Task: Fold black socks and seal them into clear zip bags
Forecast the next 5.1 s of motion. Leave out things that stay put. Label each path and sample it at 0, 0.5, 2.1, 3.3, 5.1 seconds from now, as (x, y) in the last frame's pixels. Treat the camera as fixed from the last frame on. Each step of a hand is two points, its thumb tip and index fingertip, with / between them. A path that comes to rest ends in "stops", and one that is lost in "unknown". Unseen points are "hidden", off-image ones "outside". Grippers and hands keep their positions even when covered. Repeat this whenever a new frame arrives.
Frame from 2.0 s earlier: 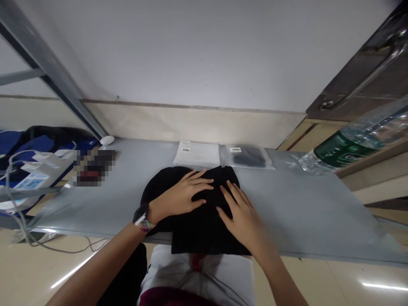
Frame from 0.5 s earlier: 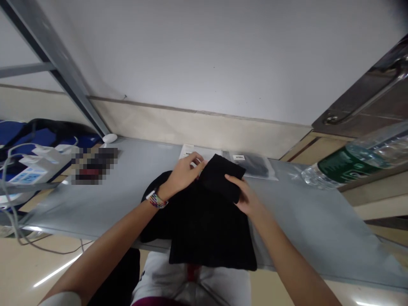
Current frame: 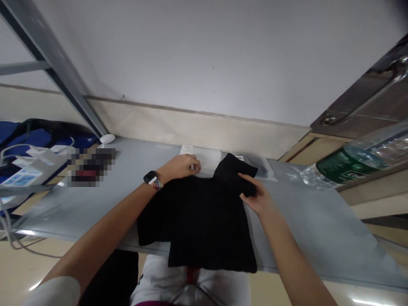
black sock: (235, 174) hidden (216, 178) (217, 171) (217, 171)
clear zip bag: (202, 160) (201, 160) (201, 157) (212, 155) (221, 167)
left hand: (196, 169)/(198, 172) (197, 166)/(198, 168) (201, 168)/(201, 170) (211, 174)/(210, 176) (214, 169)/(215, 166)

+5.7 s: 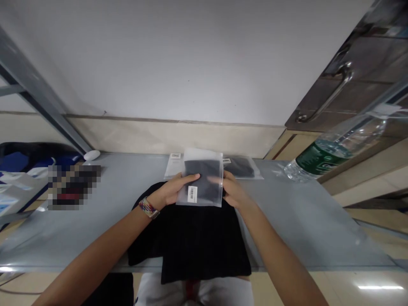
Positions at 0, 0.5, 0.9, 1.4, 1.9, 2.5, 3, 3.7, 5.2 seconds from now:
black sock: (203, 181) (201, 180) (199, 178) (201, 180) (206, 182) (197, 185) (200, 183) (198, 183) (237, 164)
clear zip bag: (201, 178) (201, 179) (199, 177) (201, 180) (204, 179) (195, 183) (198, 181) (197, 180) (239, 163)
left hand: (203, 175)/(204, 176) (202, 175)/(203, 174) (200, 175)/(200, 174) (188, 162)/(190, 162) (192, 164)/(189, 166) (192, 167)/(191, 171) (186, 163)/(181, 168) (186, 160)/(185, 162) (182, 175)/(184, 177)
right hand: (205, 176)/(206, 172) (209, 170)/(208, 166) (216, 164)/(214, 165) (213, 171)/(217, 174) (218, 175)/(220, 179) (187, 166)/(186, 169) (207, 167)/(209, 171) (216, 178)/(214, 180) (251, 163)/(262, 160)

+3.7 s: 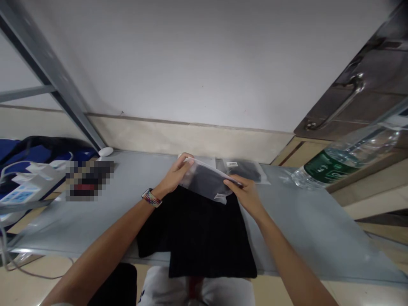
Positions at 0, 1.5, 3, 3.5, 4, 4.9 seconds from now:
black sock: (208, 183) (245, 167) stops
clear zip bag: (207, 180) (247, 167) stops
left hand: (198, 161)/(195, 162) (190, 175)/(192, 177) (187, 173)/(194, 174) (171, 179)/(173, 178) (159, 189)/(160, 190) (163, 197)/(161, 199)
right hand: (225, 179)/(223, 181) (259, 167)/(270, 165) (222, 176)/(216, 174) (208, 195)/(200, 195) (176, 184)/(171, 184) (184, 179)/(181, 180)

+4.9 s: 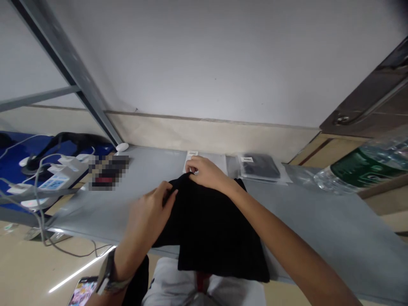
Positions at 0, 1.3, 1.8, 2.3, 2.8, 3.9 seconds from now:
black sock: (208, 221) (220, 227) (219, 223) (220, 225) (220, 206) (222, 201)
left hand: (173, 191)/(171, 193) (201, 235)/(207, 210) (191, 264)/(209, 243) (193, 237)/(205, 232) (195, 191)/(194, 200) (219, 219)/(225, 196)
right hand: (193, 174)/(190, 175) (207, 205)/(203, 187) (237, 259)/(228, 243) (257, 245)/(246, 242) (252, 209)/(249, 199) (247, 200)/(254, 208)

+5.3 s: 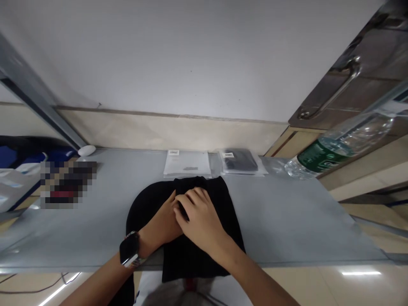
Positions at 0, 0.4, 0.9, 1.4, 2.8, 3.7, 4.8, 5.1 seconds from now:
black sock: (199, 192) (198, 196) (193, 196) (190, 195) (185, 198) (191, 204) (202, 172) (198, 172)
left hand: (190, 214)/(195, 207) (201, 226)/(203, 200) (203, 222)/(201, 199) (188, 195)/(190, 194) (179, 186)/(177, 190) (190, 199)/(190, 193) (196, 167)/(196, 165) (192, 164)/(189, 163)
right hand: (180, 205)/(175, 204) (207, 192)/(206, 184) (199, 186)/(197, 185) (193, 191)/(192, 192) (187, 205)/(180, 198) (195, 208)/(192, 196) (218, 164)/(208, 167) (208, 172)/(201, 164)

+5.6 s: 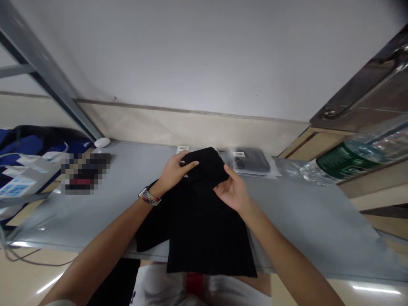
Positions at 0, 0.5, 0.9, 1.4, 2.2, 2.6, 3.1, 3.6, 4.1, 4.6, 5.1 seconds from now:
black sock: (205, 167) (210, 170) (213, 171) (214, 172) (220, 169) (211, 177) (210, 185) (213, 185) (218, 179) stops
clear zip bag: (187, 150) (187, 150) (187, 150) (191, 154) (197, 161) (198, 158) (205, 158) (207, 158) (199, 156) stops
left hand: (201, 162)/(196, 162) (192, 159)/(193, 164) (189, 167)/(193, 164) unknown
right hand: (221, 165)/(215, 164) (216, 173)/(217, 165) (219, 171)/(222, 168) (218, 173)/(221, 170) (225, 169)/(229, 166) (217, 176)/(220, 172) (215, 183)/(213, 170) (220, 180)/(220, 176) (225, 173)/(227, 169) (217, 172)/(218, 167) (219, 171)/(218, 169)

